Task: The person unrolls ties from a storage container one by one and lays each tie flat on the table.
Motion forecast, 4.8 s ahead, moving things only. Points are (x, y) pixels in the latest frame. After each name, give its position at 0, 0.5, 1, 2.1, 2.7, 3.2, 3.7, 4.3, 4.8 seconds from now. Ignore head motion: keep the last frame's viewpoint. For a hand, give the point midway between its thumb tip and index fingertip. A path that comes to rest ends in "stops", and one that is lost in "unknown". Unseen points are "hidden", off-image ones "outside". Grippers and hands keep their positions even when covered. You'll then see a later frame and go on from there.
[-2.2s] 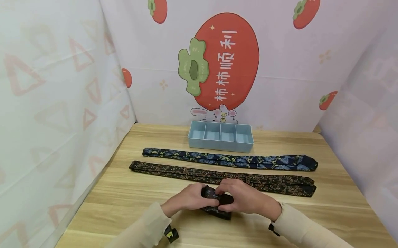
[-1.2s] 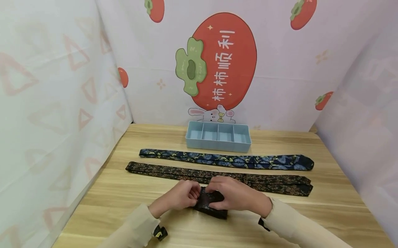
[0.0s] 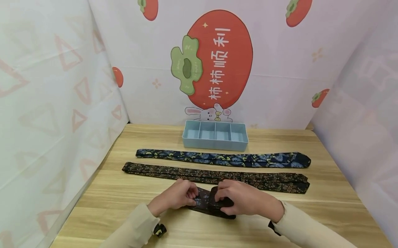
left hand: (197, 203) (195, 203) (195, 203) (195, 204) (189, 204) (185, 204) (185, 204) (178, 203) (174, 202)
right hand: (219, 209) (224, 210) (211, 207) (228, 205) (225, 207) (246, 208) (236, 206) (241, 206) (253, 204)

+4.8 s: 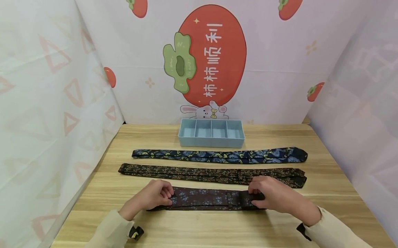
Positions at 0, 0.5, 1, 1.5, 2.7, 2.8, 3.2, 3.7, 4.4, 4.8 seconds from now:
brown tie with blue flowers: (210, 200) (206, 199) (206, 200) (205, 199) (206, 199) (206, 199) (202, 199) stops
left hand: (172, 202) (170, 202) (163, 202) (161, 202) (152, 201) (152, 201) (151, 201) (145, 200) (141, 200) (142, 200)
right hand: (250, 202) (237, 201) (248, 201) (251, 200) (259, 202) (260, 201) (249, 201) (253, 201) (257, 199) (251, 204)

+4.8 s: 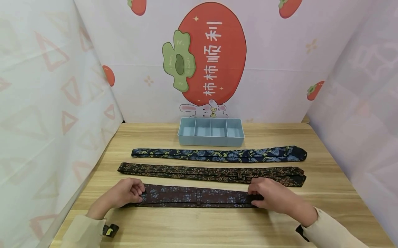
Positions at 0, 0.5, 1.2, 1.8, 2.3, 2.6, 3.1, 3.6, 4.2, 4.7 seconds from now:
brown tie with blue flowers: (199, 197) (204, 197) (199, 197) (202, 196) (205, 197) (202, 197) (203, 197) (211, 196) (213, 197) (215, 197)
left hand: (141, 199) (138, 199) (138, 198) (134, 198) (132, 198) (131, 198) (131, 198) (128, 197) stops
right hand: (251, 203) (269, 201) (256, 201) (269, 199) (279, 198) (267, 200) (275, 201) (296, 198) (304, 200) (306, 199)

